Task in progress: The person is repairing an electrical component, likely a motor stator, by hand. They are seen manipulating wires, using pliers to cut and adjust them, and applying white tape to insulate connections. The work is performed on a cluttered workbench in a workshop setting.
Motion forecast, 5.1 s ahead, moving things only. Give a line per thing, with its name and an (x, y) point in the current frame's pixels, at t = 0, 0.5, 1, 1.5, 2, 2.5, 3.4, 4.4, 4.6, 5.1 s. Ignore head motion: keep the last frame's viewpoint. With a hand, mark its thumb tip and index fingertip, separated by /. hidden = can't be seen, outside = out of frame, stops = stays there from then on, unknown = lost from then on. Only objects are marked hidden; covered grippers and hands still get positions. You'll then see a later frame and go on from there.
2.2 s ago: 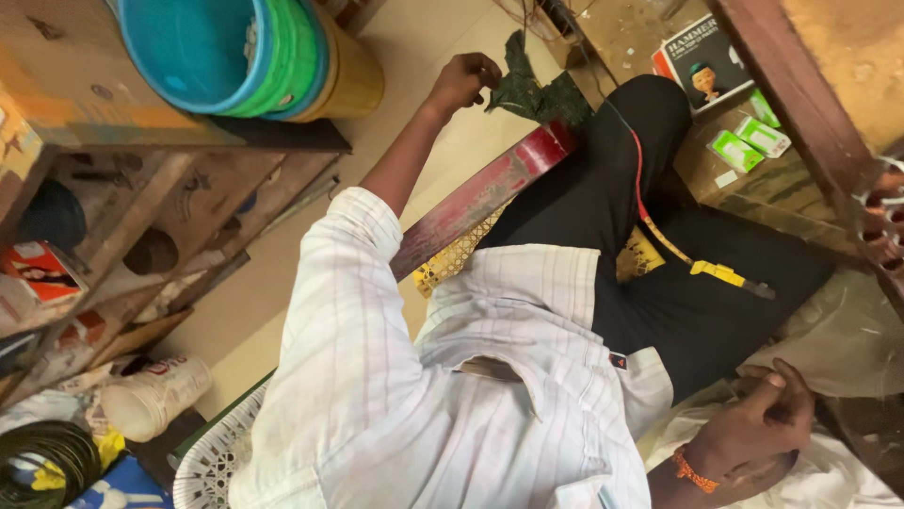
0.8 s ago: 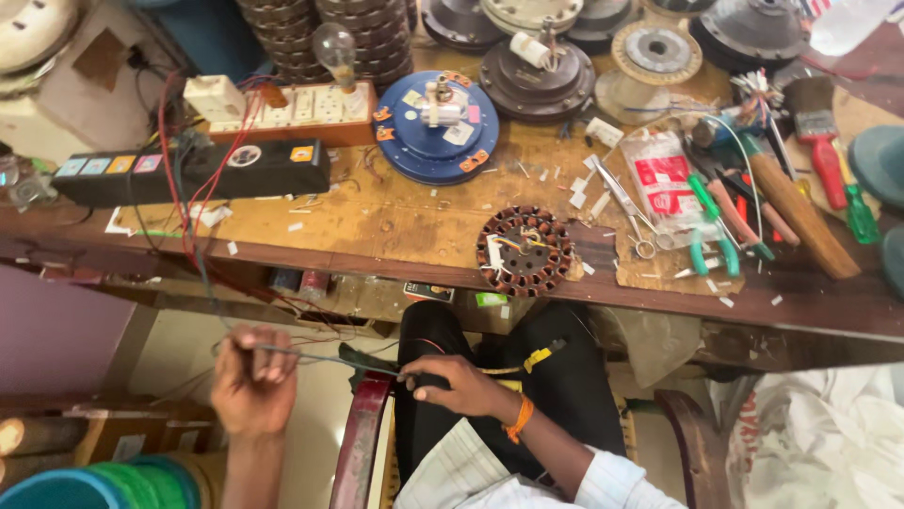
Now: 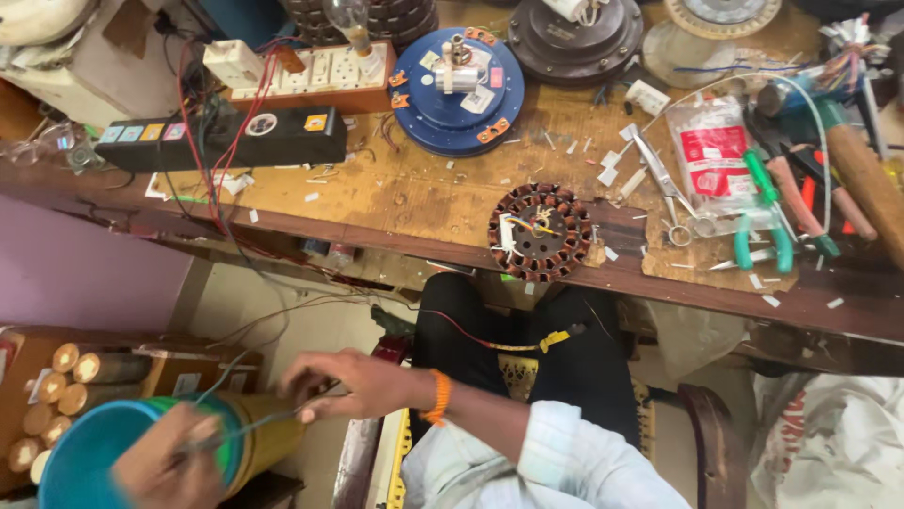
copper-wound fan stator: (540, 232) (540, 232) (540, 232) (540, 232) (540, 232) (540, 232) (540, 232) (510, 235) stops
thin black wire lead: (257, 423) (285, 327) (422, 407) (421, 400) (545, 390) (566, 427) (487, 337) (452, 310) (460, 308) (466, 303)
left hand: (236, 393)/(217, 385) (274, 399)/(224, 370) (345, 393)/(359, 398) (276, 372)/(287, 382) (537, 408)/(534, 381) (561, 431)/(556, 423) (487, 343)/(489, 331) (561, 256)/(570, 243) (570, 251)/(571, 244) (573, 252)/(573, 246)
right hand: (302, 416)/(288, 384) (400, 404)/(402, 397) (477, 452)/(483, 442) (564, 431)/(559, 431) (568, 413)/(560, 390) (574, 429)/(578, 427) (602, 261)/(600, 251) (593, 246)/(601, 247) stops

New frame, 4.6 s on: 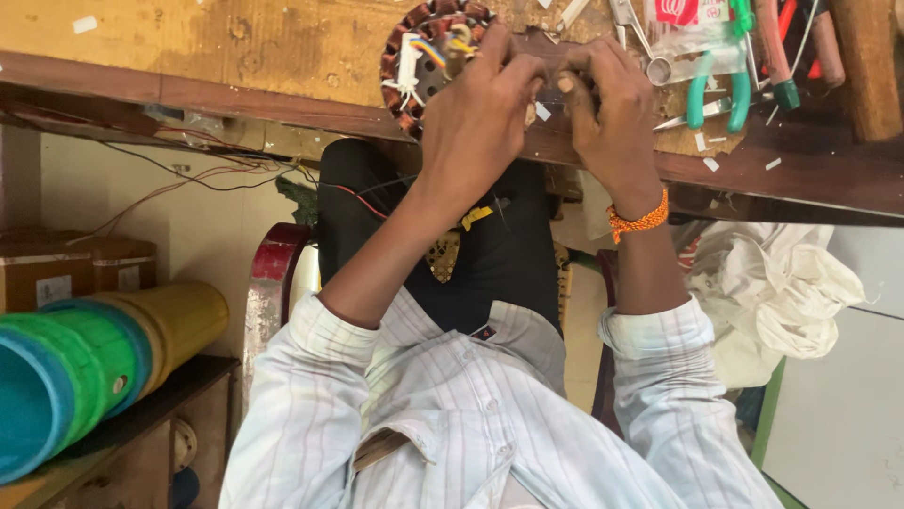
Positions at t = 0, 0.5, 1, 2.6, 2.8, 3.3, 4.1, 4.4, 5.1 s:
copper-wound fan stator: (446, 65) (444, 64) (455, 67) (406, 110) (411, 111) (462, 81) (471, 72) (463, 67) (459, 64)
thin black wire lead: (384, 185) (390, 179) (387, 192) (359, 188) (388, 198) (398, 204) (404, 198) (406, 186) (404, 179)
yellow-handled probe with red lead: (480, 213) (480, 213) (480, 213) (480, 213) (480, 213) (521, 188) (625, 125) (589, 118) (572, 120)
left hand: (531, 86)/(533, 74) (534, 87)/(535, 76) (524, 114)/(532, 75) (536, 109)/(531, 99) (542, 108)/(534, 103) (547, 108)/(543, 97) (555, 106)/(553, 94) (549, 95)/(547, 84) (546, 99)/(542, 87)
right hand: (560, 71)/(573, 77) (560, 80)/(566, 76) (562, 81)/(566, 76) (586, 90)/(595, 100) (574, 197)/(572, 196) (477, 210)/(482, 202) (638, 99)/(650, 69) (588, 98)/(600, 67) (571, 108)/(585, 77)

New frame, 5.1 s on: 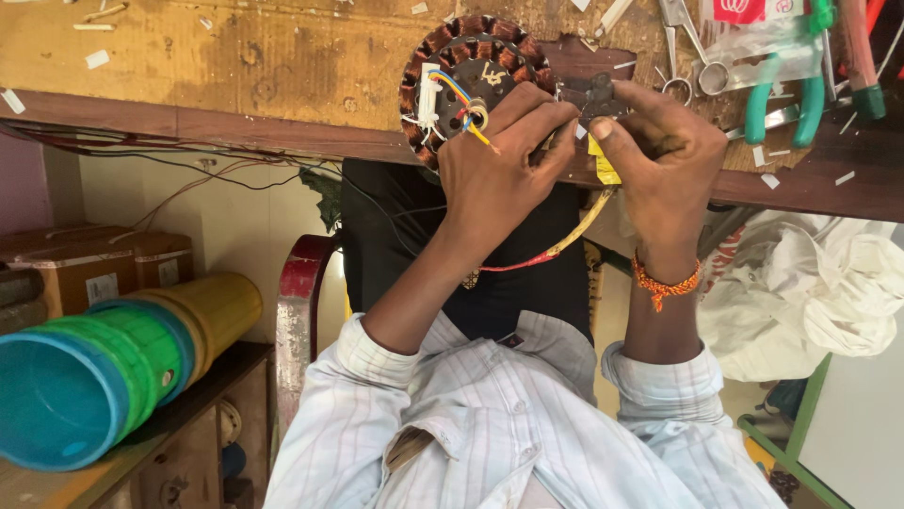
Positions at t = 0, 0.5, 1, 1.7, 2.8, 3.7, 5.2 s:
copper-wound fan stator: (475, 86) (475, 90) (475, 91) (473, 87) (473, 91) (476, 96) (467, 106)
thin black wire lead: (415, 211) (413, 211) (414, 210) (414, 212) (421, 216) (424, 216) (352, 212)
yellow-handled probe with red lead: (602, 141) (603, 145) (602, 146) (618, 140) (592, 156) (593, 160) (617, 41)
left hand: (573, 122)/(568, 108) (571, 122)/(566, 109) (571, 125)/(566, 112) (570, 122)/(568, 111) (570, 124)/(552, 126) (575, 120)/(551, 126) (502, 208)/(484, 178)
right hand: (602, 123)/(619, 86) (601, 125)/(618, 89) (601, 124)/(618, 86) (617, 116)/(639, 86) (596, 133)/(610, 99) (595, 133)/(609, 97) (670, 66)/(659, 55)

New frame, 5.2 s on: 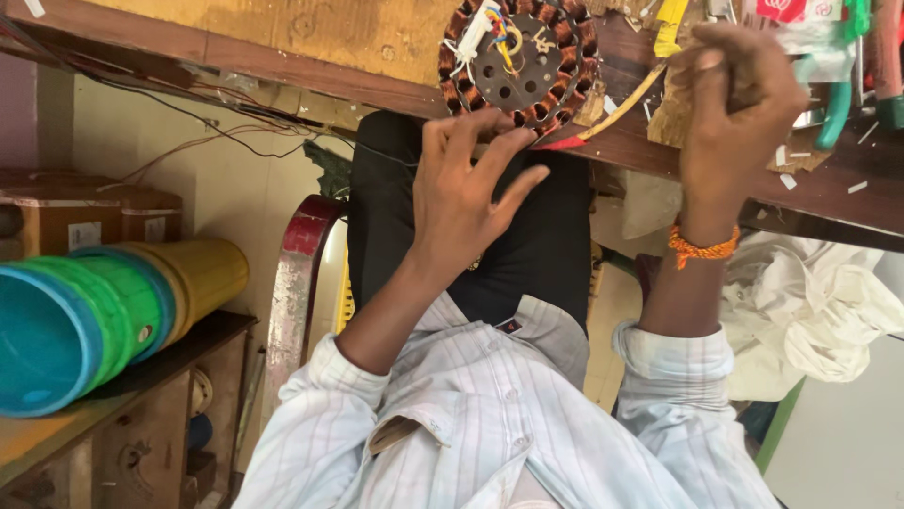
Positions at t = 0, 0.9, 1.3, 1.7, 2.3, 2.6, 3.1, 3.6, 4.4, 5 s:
copper-wound fan stator: (518, 61) (511, 77) (514, 69) (506, 70) (516, 79) (514, 69) (515, 63) (514, 68) (503, 62) (498, 71)
thin black wire lead: (387, 157) (372, 174) (379, 181) (374, 179) (348, 167) (371, 173) (377, 177) (368, 176) stops
left hand: (537, 170)/(525, 135) (511, 137)/(505, 127) (517, 149)/(509, 139) (511, 157)/(519, 122) (485, 129)/(481, 97) (525, 150)/(529, 118) (533, 136)/(528, 122) (523, 122)/(517, 108) (513, 117)/(505, 102) (520, 120)/(512, 103)
right hand: (709, 51)/(700, 39) (609, 115)/(604, 100) (547, 140)/(558, 126) (543, 155)/(554, 136) (546, 149)/(557, 136) (554, 137)/(562, 122) (544, 136)/(558, 126) (574, 124)/(583, 115) (545, 130)/(547, 115) (563, 117)/(565, 122)

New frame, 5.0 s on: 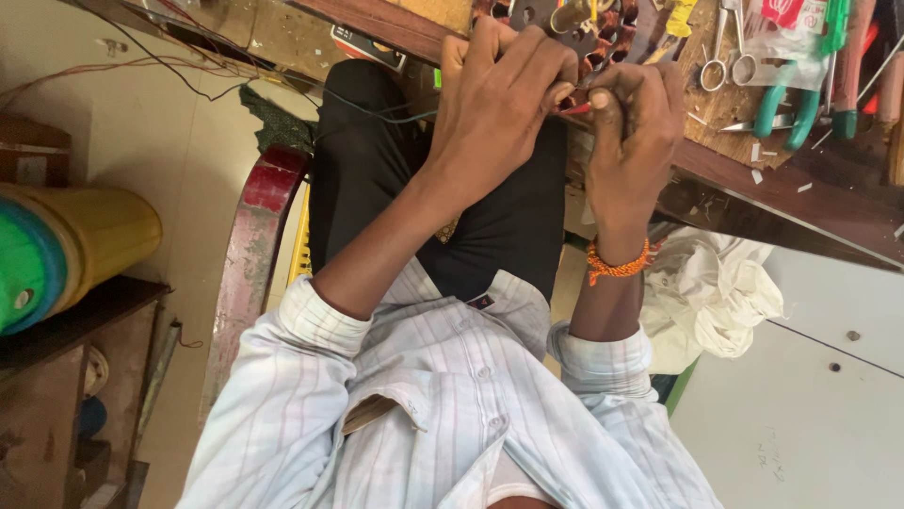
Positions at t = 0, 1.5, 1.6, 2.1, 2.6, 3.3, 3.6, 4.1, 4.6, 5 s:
copper-wound fan stator: (557, 25) (581, 38) (585, 35) (598, 11) (572, 18) (572, 26) (555, 32) (561, 29) (584, 48) (607, 14)
thin black wire lead: (395, 120) (367, 82) stops
left hand: (567, 83)/(567, 64) (599, 33)/outside (606, 23)/outside outside outside outside outside outside outside outside
right hand: (603, 89)/(604, 94) (616, 70)/(616, 65) (630, 57)/(628, 53) outside outside outside (645, 24)/outside (642, 23)/outside (644, 14)/outside (652, 20)/outside

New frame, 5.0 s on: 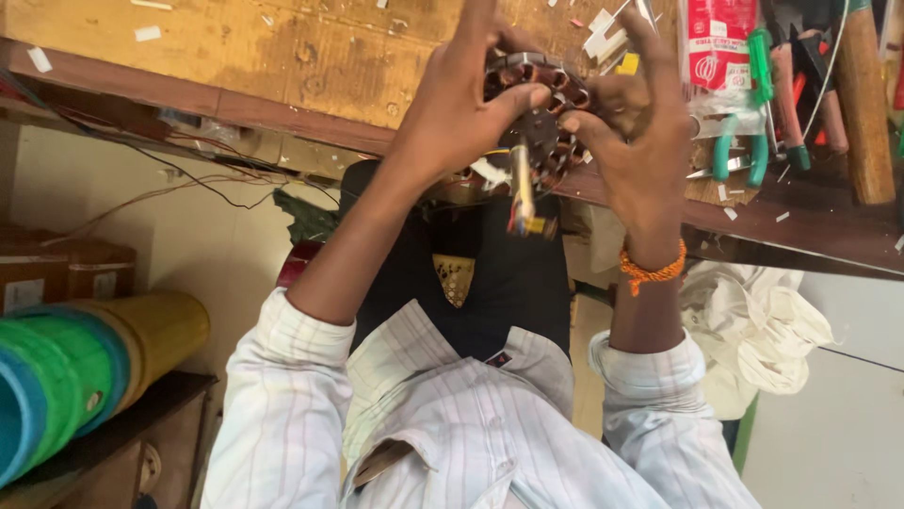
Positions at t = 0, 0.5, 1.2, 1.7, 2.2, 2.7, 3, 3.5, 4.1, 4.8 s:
copper-wound fan stator: (530, 120) (541, 87) (557, 108) (562, 99) (549, 72) (539, 62) (536, 58) (541, 72) (529, 66) (526, 66)
left hand: (540, 87)/outside (546, 110)/(545, 14) (543, 133)/(559, 77) (554, 119)/(563, 70) (563, 92)/(560, 26) (557, 77)/(564, 9) (548, 67)/(550, 0) (544, 86)/(552, 17) (544, 69)/(541, 4) (554, 127)/(529, 46)
right hand: (568, 119)/(636, 21) (560, 110)/(595, 83) (569, 119)/(594, 115) (571, 120)/(585, 122) (594, 103)/(616, 89) (568, 77)/(562, 65) (547, 96)/(562, 98) (587, 65)/(572, 59) (579, 64)/(564, 61) (568, 65)/(585, 60)

